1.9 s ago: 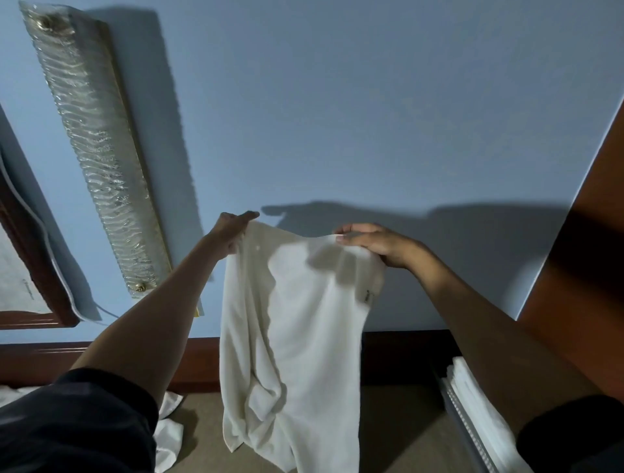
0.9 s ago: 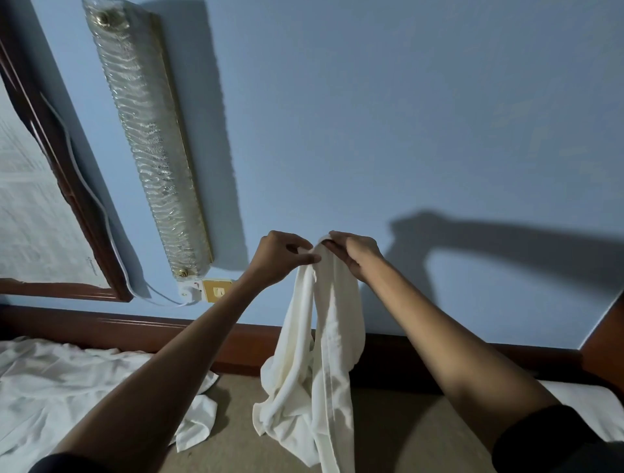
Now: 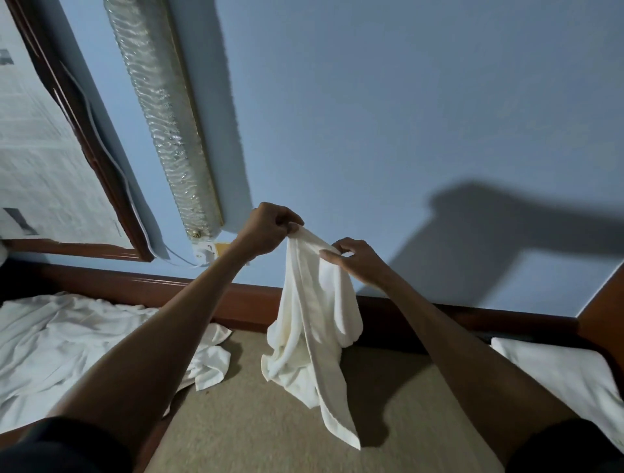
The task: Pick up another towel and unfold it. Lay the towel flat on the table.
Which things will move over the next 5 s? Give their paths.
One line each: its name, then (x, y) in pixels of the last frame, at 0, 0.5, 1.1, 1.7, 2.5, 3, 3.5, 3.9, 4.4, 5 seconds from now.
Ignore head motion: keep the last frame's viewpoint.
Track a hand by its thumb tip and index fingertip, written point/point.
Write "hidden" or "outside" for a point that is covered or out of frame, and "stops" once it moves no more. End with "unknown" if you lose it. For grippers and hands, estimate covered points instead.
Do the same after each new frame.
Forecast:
white towel with gold lettering: (312, 327) (241, 354) (146, 451) (142, 429) outside outside hidden outside outside (330, 406)
left hand: (290, 228)/(300, 226) (190, 156)/(206, 153) (29, 173)/(56, 154) outside/(12, 164) outside/(21, 162) outside outside outside/(3, 397) (149, 404)/(158, 389) (246, 302)/(245, 300)
right hand: (321, 254)/(342, 265) (324, 236)/(375, 227) (399, 242)/(445, 259) (477, 206)/(491, 168) (542, 165)/(544, 182) outside outside outside (517, 437)/(517, 451) (434, 320)/(435, 324)

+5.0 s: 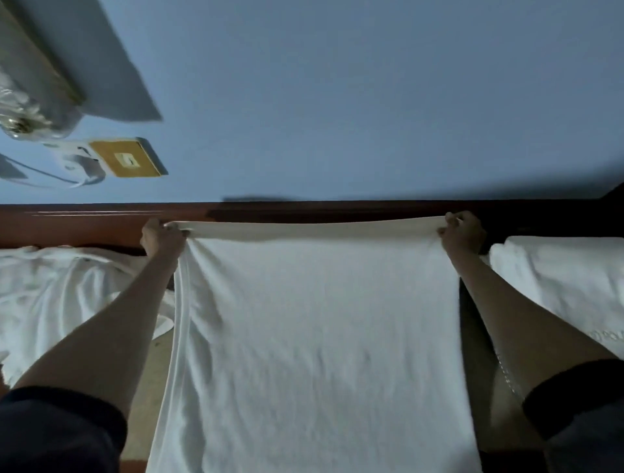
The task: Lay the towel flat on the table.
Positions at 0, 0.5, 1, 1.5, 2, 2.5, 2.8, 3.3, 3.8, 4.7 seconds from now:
left hand: (176, 230)/(174, 226) (214, 248)/(210, 244) (324, 268)/(322, 255) (333, 271)/(326, 250) (280, 277)/(276, 257) (239, 281)/(230, 263) (222, 297)/(216, 273) (221, 358)/(218, 329) (209, 420)/(205, 387) (165, 457)/(154, 453)
right hand: (442, 222)/(443, 227) (411, 243)/(414, 242) (351, 274)/(348, 265) (406, 264)/(416, 255) (313, 273)/(320, 260) (305, 280)/(318, 266) (288, 304)/(299, 287) (288, 343)/(299, 322) (277, 410)/(292, 384) (273, 414)/(289, 390)

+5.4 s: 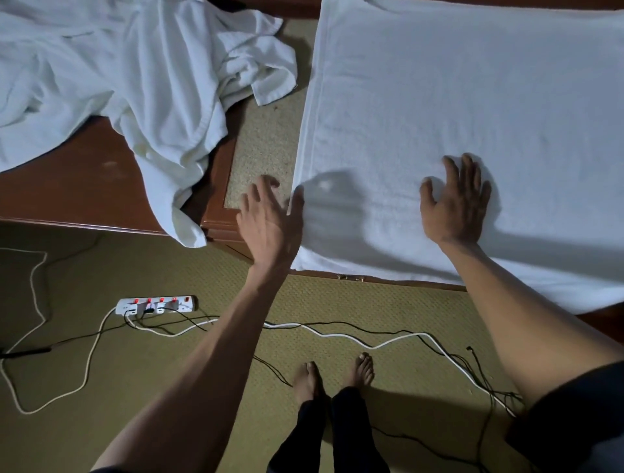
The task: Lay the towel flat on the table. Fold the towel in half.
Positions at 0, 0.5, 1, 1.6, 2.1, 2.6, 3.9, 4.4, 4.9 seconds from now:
white towel with gold lettering: (468, 141) (468, 141) (468, 141) (468, 141) (468, 141) (474, 174) (549, 129) (506, 118) (478, 112)
left hand: (299, 187)/(276, 188) (315, 213)/(309, 183) (463, 177)/(447, 153) (474, 200)/(460, 165) (366, 263)/(365, 267) (349, 264)/(354, 266) (321, 133)/(325, 139) unknown
right hand: (433, 182)/(449, 163) (434, 182)/(450, 162) (495, 192)/(494, 176) outside (586, 295)/(552, 291) (605, 299)/(568, 271) outside unknown

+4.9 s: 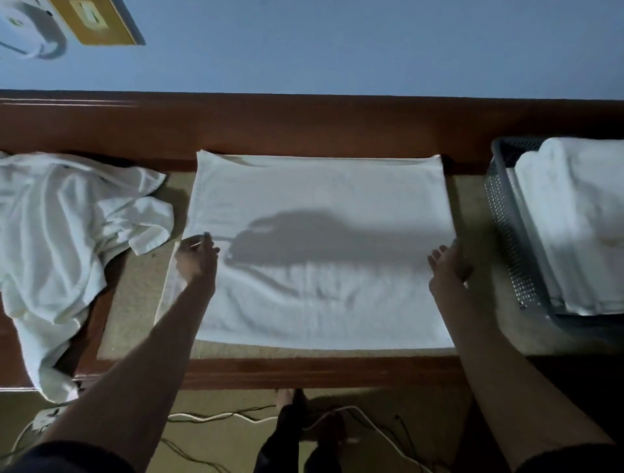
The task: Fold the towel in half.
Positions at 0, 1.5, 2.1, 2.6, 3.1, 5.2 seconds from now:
left hand: (205, 234)/(207, 240) (349, 281)/(345, 251) (346, 280)/(342, 251) (288, 277)/(283, 249) (232, 254)/(223, 229) unknown
right hand: (446, 241)/(431, 247) (396, 279)/(405, 255) (400, 277)/(410, 256) (351, 270)/(357, 250) (349, 269)/(356, 249) unknown

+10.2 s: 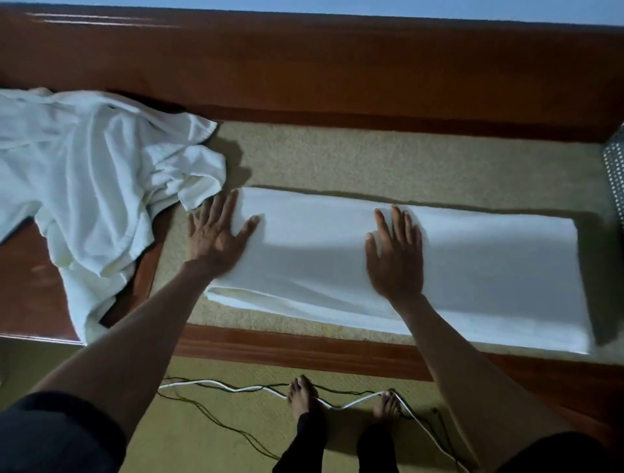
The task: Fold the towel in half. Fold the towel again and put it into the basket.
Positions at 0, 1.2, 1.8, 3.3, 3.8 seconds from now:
white towel with gold lettering: (400, 269) (401, 269) (485, 278) (488, 273) (419, 244)
left hand: (254, 217)/(232, 192) (247, 227)/(251, 230) (513, 224)/(477, 202) (477, 295)/(452, 290) (417, 202)/(381, 192)
right hand: (375, 235)/(383, 212) (375, 236)/(384, 212) (557, 295)/(568, 271) (544, 246)/(555, 220) (477, 175)/(484, 157)

